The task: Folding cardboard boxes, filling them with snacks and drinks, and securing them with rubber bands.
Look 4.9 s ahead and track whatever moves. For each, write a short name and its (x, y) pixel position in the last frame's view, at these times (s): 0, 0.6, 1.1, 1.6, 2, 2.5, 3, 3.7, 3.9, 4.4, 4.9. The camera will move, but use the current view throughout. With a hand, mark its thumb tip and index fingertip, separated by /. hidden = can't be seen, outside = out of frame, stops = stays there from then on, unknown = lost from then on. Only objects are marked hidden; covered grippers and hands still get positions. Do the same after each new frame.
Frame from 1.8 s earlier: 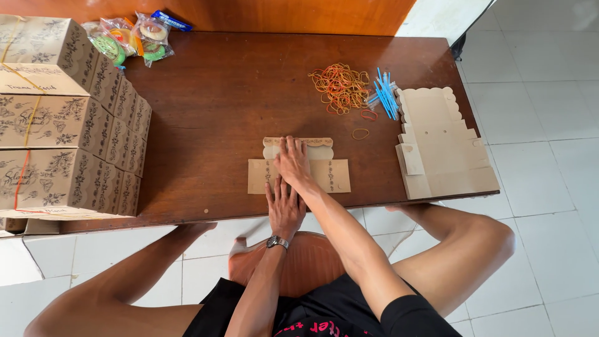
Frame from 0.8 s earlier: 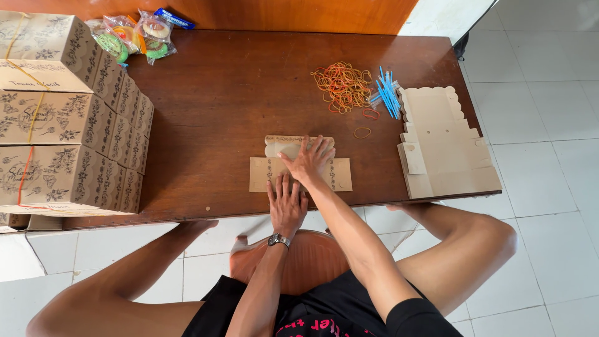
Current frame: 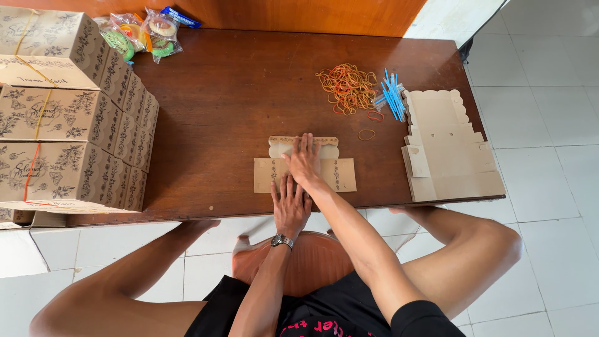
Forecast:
flat brown cardboard box blank: (304, 168) (305, 168) (303, 167) (302, 166) (302, 165) (302, 164) (304, 166) (311, 153) (313, 158) (309, 167) (312, 167)
left hand: (306, 196)/(301, 183) (307, 196)/(304, 185) (307, 195)/(304, 185) (306, 195)/(304, 184) (306, 195)/(303, 183) (304, 183)/(302, 182) (300, 184)/(287, 156) (295, 184)/(299, 179) (302, 200)/(300, 192) (312, 205)/(306, 187) (311, 206)/(305, 185)
right hand: (282, 155)/(297, 138) (285, 157)/(281, 143) (321, 147)/(320, 139) (315, 143)/(313, 133) (312, 142)/(312, 135) (311, 137)/(311, 134) (310, 142)/(310, 134) (319, 121)/(318, 117) (322, 117)/(322, 112) (321, 140)/(319, 140) (315, 168)/(315, 165)

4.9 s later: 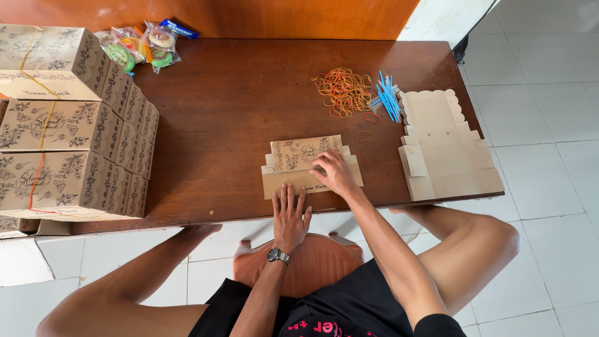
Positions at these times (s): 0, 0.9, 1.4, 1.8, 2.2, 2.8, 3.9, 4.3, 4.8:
left hand: (310, 207)/(304, 187) (315, 190)/(306, 170) (316, 192)/(306, 173) (315, 191)/(307, 173) (314, 192)/(307, 171) (314, 191)/(306, 170) (335, 159)/(327, 145) (307, 152)/(298, 139) (292, 175)/(285, 158)
right hand: (313, 170)/(314, 167) (314, 169)/(315, 166) (287, 158)/(289, 144) (289, 158)/(291, 142) (310, 156)/(313, 141) (334, 151)/(342, 138) (331, 166)/(336, 146) (326, 163)/(336, 146) (330, 159)/(337, 144)

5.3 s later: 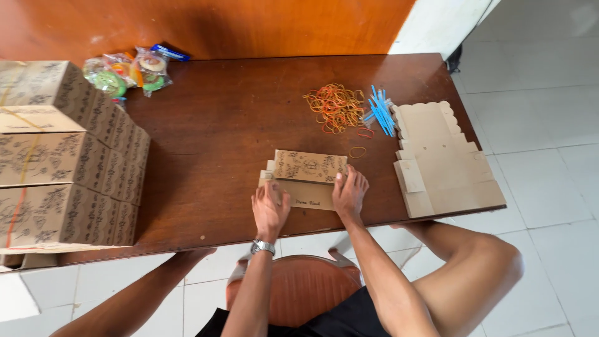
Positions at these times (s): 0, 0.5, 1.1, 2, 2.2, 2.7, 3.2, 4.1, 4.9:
flat brown cardboard box blank: (308, 180) (305, 183) (299, 181) (293, 182) (293, 181) (292, 194) (288, 189) (284, 187) (279, 176)
left hand: (284, 193)/(278, 186) (302, 191)/(300, 176) (277, 152)/(280, 138) (305, 215)/(310, 205) (301, 221)/(307, 219) (298, 229)/(306, 230) (282, 183)/(287, 178) (282, 171)/(283, 160) (297, 207)/(300, 204)
right hand: (340, 175)/(348, 166) (333, 177)/(338, 166) (334, 180)/(339, 167) (341, 182)/(340, 178) (327, 194)/(333, 182) (354, 170)/(328, 188) (348, 176)/(336, 190) (293, 213)/(303, 206) (365, 180)/(361, 182)

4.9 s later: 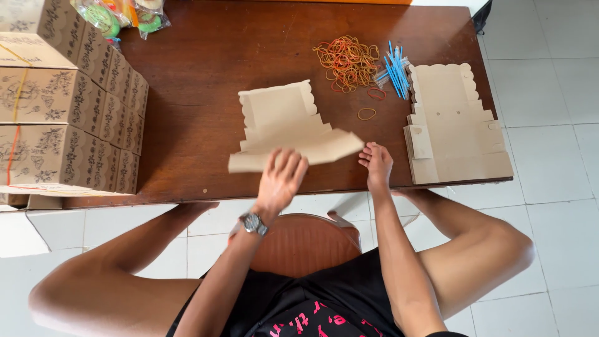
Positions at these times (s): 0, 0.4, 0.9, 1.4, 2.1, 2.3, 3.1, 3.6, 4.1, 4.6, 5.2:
left hand: (301, 165)/(305, 162) (308, 199)/(304, 180) (302, 179)/(295, 170) (302, 180)/(295, 172) (301, 181)/(294, 172) (301, 181)/(295, 172) (299, 179)/(296, 166) (300, 180)/(296, 166) (305, 180)/(296, 167) (306, 180)/(297, 167) (281, 180)/(274, 166)
right hand: (372, 143)/(367, 145) (351, 148)/(355, 147) (331, 165)/(338, 160) (332, 166)/(337, 163) (330, 162)/(333, 161) (328, 159)/(325, 162) (308, 177)/(307, 169) (309, 174)/(311, 156) (312, 176)/(311, 163) (314, 190)/(313, 186) (305, 183)/(306, 166)

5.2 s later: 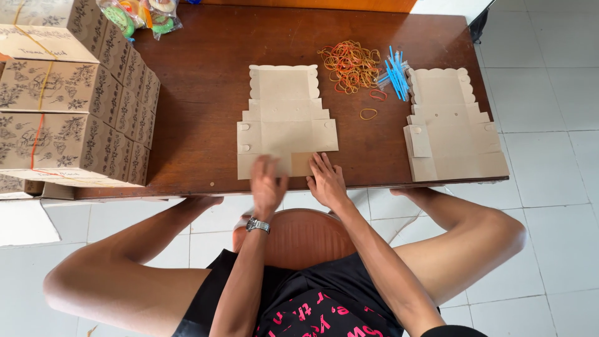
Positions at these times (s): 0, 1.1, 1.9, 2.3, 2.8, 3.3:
left hand: (286, 174)/(280, 160) (270, 171)/(272, 168) (272, 173)/(264, 158) (272, 172)/(266, 171) (272, 170)/(269, 179) (302, 181)/(302, 170)

